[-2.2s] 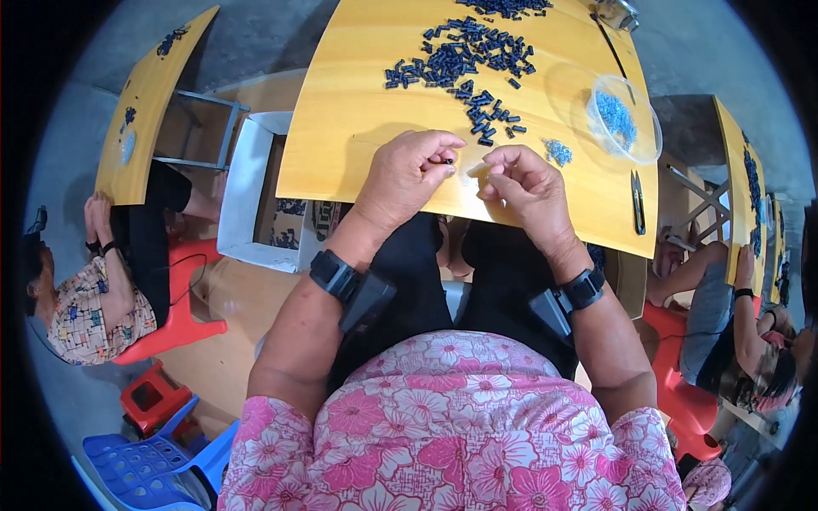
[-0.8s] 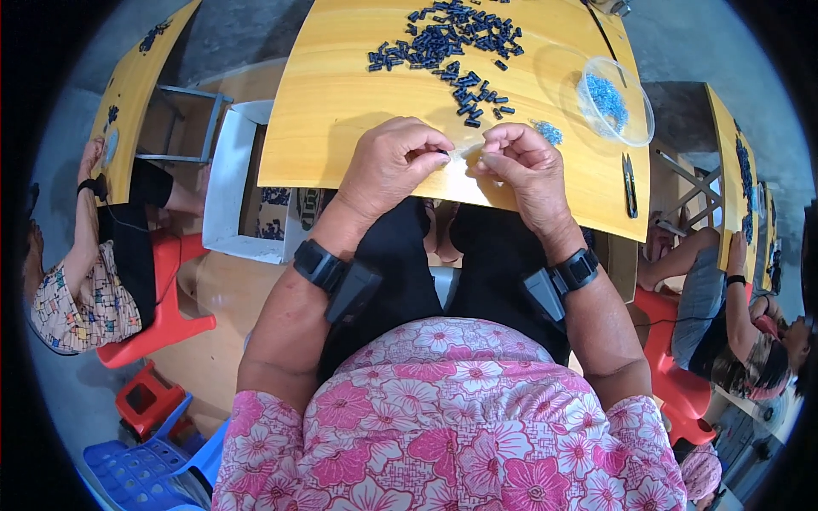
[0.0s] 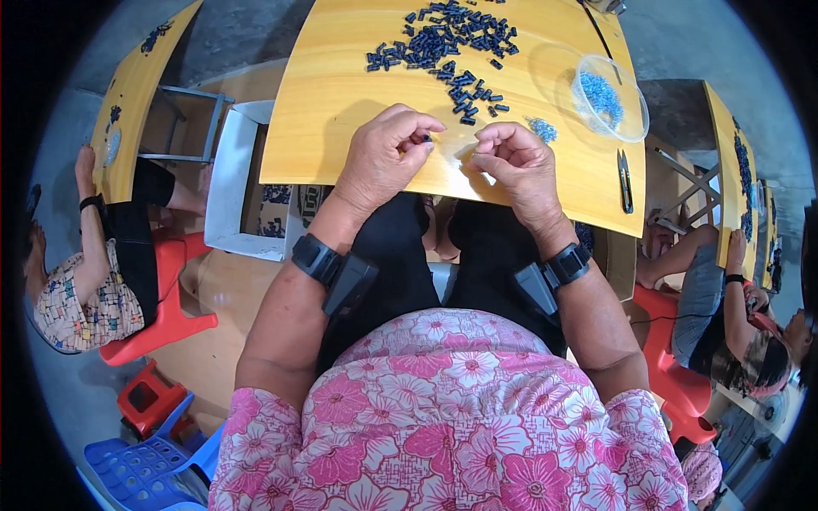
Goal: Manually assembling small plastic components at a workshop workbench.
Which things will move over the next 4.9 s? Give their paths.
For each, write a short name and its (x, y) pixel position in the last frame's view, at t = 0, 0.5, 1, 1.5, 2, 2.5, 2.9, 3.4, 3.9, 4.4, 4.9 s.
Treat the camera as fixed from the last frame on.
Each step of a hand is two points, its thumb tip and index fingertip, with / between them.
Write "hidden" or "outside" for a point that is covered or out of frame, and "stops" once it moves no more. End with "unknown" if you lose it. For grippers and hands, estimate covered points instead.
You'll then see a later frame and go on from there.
dark blue plastic sleeve: (426, 138) (425, 139) (425, 140) (425, 140) (427, 140) (435, 143) (440, 146) (442, 148) (446, 149) (440, 146) (442, 144)
right hand: (475, 160)/(476, 139) (478, 160)/(482, 142) (481, 155)/(483, 136) (484, 152)/(478, 129) (486, 142)/(482, 132) (482, 145)/(475, 136) (459, 146)/(460, 119) (449, 147)/(446, 117) (449, 148)/(431, 110) (444, 143)/(444, 101) (461, 152)/(435, 115)

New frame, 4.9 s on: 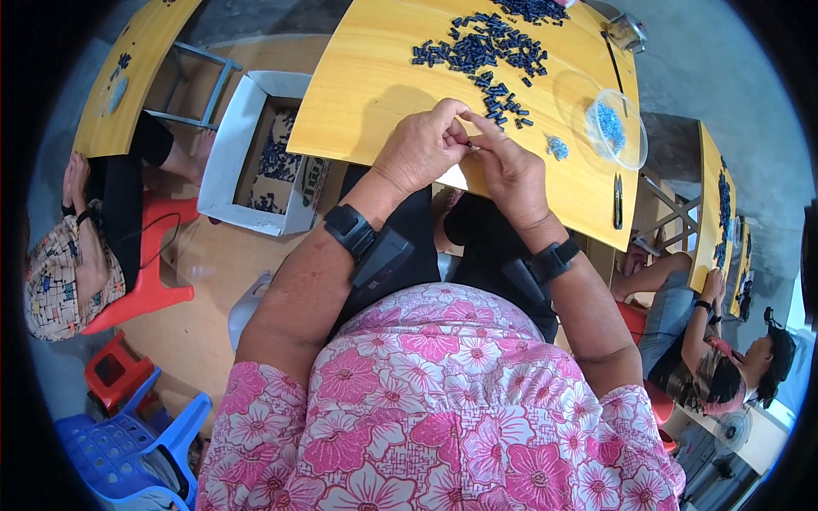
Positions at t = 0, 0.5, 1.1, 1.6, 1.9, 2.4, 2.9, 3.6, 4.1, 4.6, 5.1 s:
small dark plastic insert: (518, 123) (518, 123) (518, 123) (518, 123) (518, 123) (520, 127) (519, 129) (508, 157) (500, 158) (499, 152) (496, 149)
left hand: (465, 146)/(465, 120) (466, 148)/(466, 123) (463, 150)/(469, 122) (465, 160)/(473, 134) (466, 162)/(464, 150) stops
right hand: (482, 155)/(468, 117) (474, 161)/(472, 146) (474, 156)/(466, 139) (471, 157)/(470, 149) (474, 159)/(470, 150) (519, 138)/(521, 132) (522, 136)/(524, 133) (518, 161)/(514, 160) (501, 164)/(503, 146) (492, 161)/(495, 143) (491, 155)/(484, 145)

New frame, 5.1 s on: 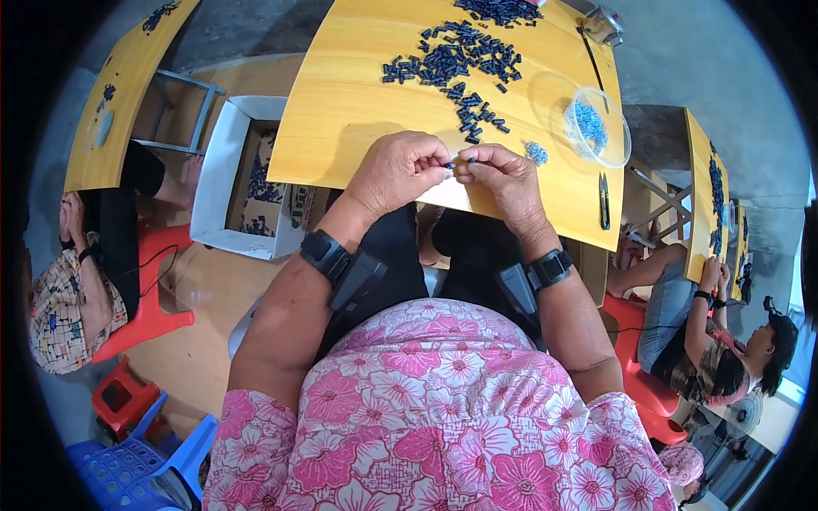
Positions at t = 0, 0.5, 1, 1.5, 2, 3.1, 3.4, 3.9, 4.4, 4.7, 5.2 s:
dark blue plastic sleeve: (449, 165) (451, 164) (448, 165) (449, 166) (450, 167) (449, 166) (450, 167) (446, 162) (439, 182) (436, 213) (442, 232)
small dark plastic insert: (472, 161) (472, 159) (466, 162) (458, 165) (457, 165) (453, 166) (452, 167) (448, 163) hidden hidden hidden
left hand: (444, 173)/(439, 165) (446, 173)/(444, 165) (444, 172)/(440, 164) (445, 173)/(440, 165) (445, 173)/(440, 166) (445, 174)/(439, 166) (443, 173)/(438, 166) (442, 168)/(435, 163) (433, 191)/(429, 187) (428, 223)/(421, 218) (434, 241)/(429, 235)
right hand: (469, 167)/(462, 157) (475, 166)/(464, 153) (472, 163)/(461, 155) (468, 162)/(458, 157) (465, 164)/(459, 158) (465, 166)/(461, 163) (462, 168)/(459, 163) (456, 162)/(451, 161) (453, 175)/(445, 174) (446, 207)/(441, 208) (454, 224)/(446, 224)

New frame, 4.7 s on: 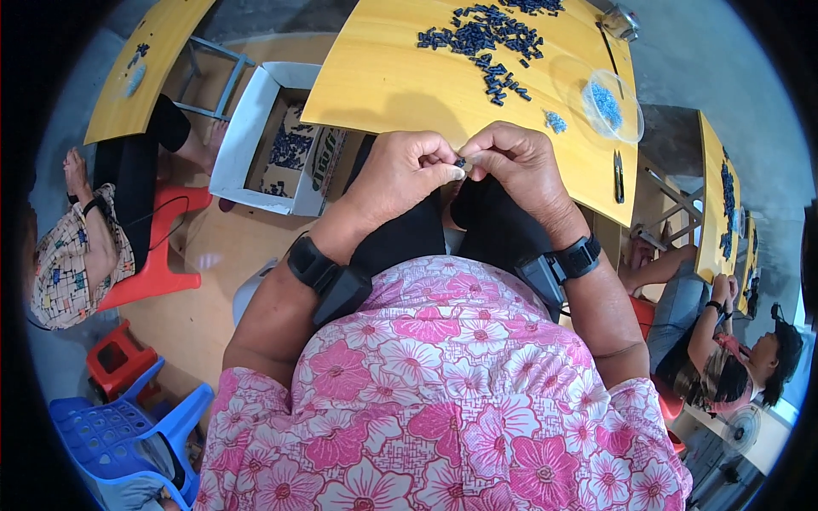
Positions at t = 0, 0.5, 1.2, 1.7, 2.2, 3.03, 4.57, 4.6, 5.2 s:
dark blue plastic sleeve: (460, 162) (466, 177) (468, 182) (465, 180) (460, 184) (461, 172) (456, 166) stops
left hand: (452, 171)/(446, 166) (457, 186)/(452, 180) (458, 190)/(452, 183) (458, 188)/(453, 186) (453, 189)/(449, 185) (458, 186)/(452, 182) (452, 177)/(458, 172) stops
right hand: (471, 156)/(466, 157) (477, 169)/(470, 169) (482, 178)/(473, 176) (476, 173)/(470, 172) (478, 180)/(466, 180) (473, 170)/(458, 160) (467, 169)/(451, 153) (467, 168)/(451, 152) (459, 183)/(449, 148)

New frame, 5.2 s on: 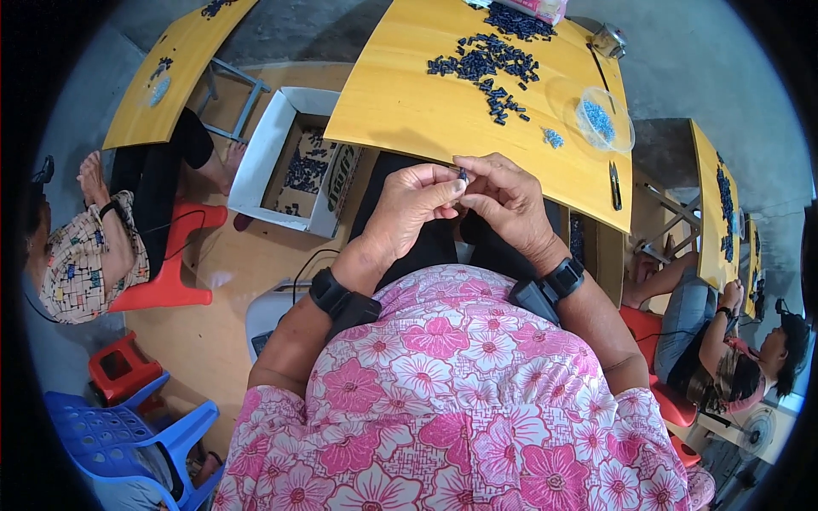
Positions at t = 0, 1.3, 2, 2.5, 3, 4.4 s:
dark blue plastic sleeve: (463, 175) (473, 187) hidden hidden hidden hidden
left hand: (457, 183)/(462, 182) (468, 195)/(468, 188) (464, 205)/(466, 195) (463, 235)/(467, 225) (466, 241)/(473, 233) (468, 233)/(472, 223)
right hand: (467, 193)/(457, 161) (482, 177)/(464, 201) (481, 195)/(466, 212) (477, 219)/(466, 240) (481, 227)/(472, 243) (484, 222)/(466, 238)

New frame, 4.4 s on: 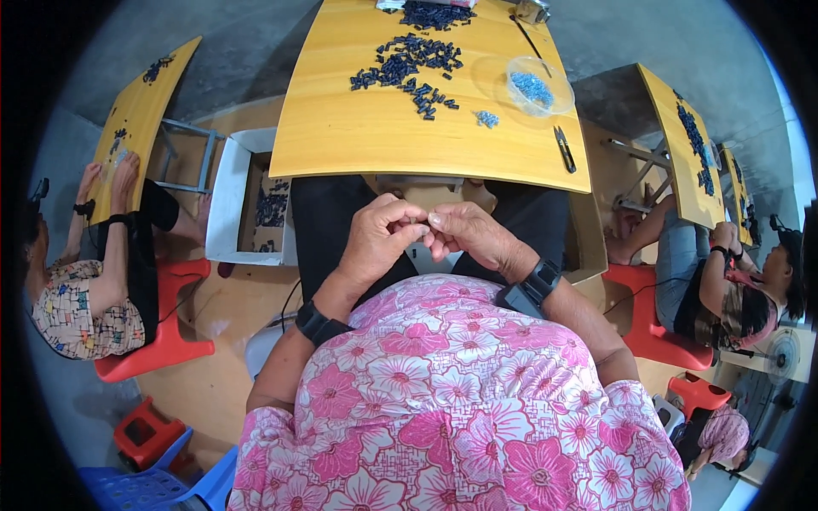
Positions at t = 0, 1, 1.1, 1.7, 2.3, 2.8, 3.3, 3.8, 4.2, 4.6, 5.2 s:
dark blue plastic sleeve: hidden (432, 168) (433, 165) (434, 166) (432, 163) (429, 163) (430, 146) (427, 153) (425, 158) (434, 159) (434, 165)
left hand: (421, 230)/(422, 220) (421, 155)/(431, 143) (422, 155)/(433, 144) (422, 157)/(432, 147) (445, 179)/(438, 148) (437, 172)/(434, 149) (422, 145)/(431, 134) (419, 151)/(428, 146) (418, 153)/(429, 145) (433, 172)/(436, 148) (430, 174)/(434, 157)
right hand: (431, 215)/(421, 235) (422, 185)/(424, 155) (425, 183)/(426, 154) (428, 177)/(424, 154) (428, 177)/(428, 155) (427, 172)/(424, 155) (435, 135)/(425, 156) (437, 143)/(421, 156) (436, 144)/(420, 155) (445, 146)/(426, 157) (443, 154)/(427, 163)

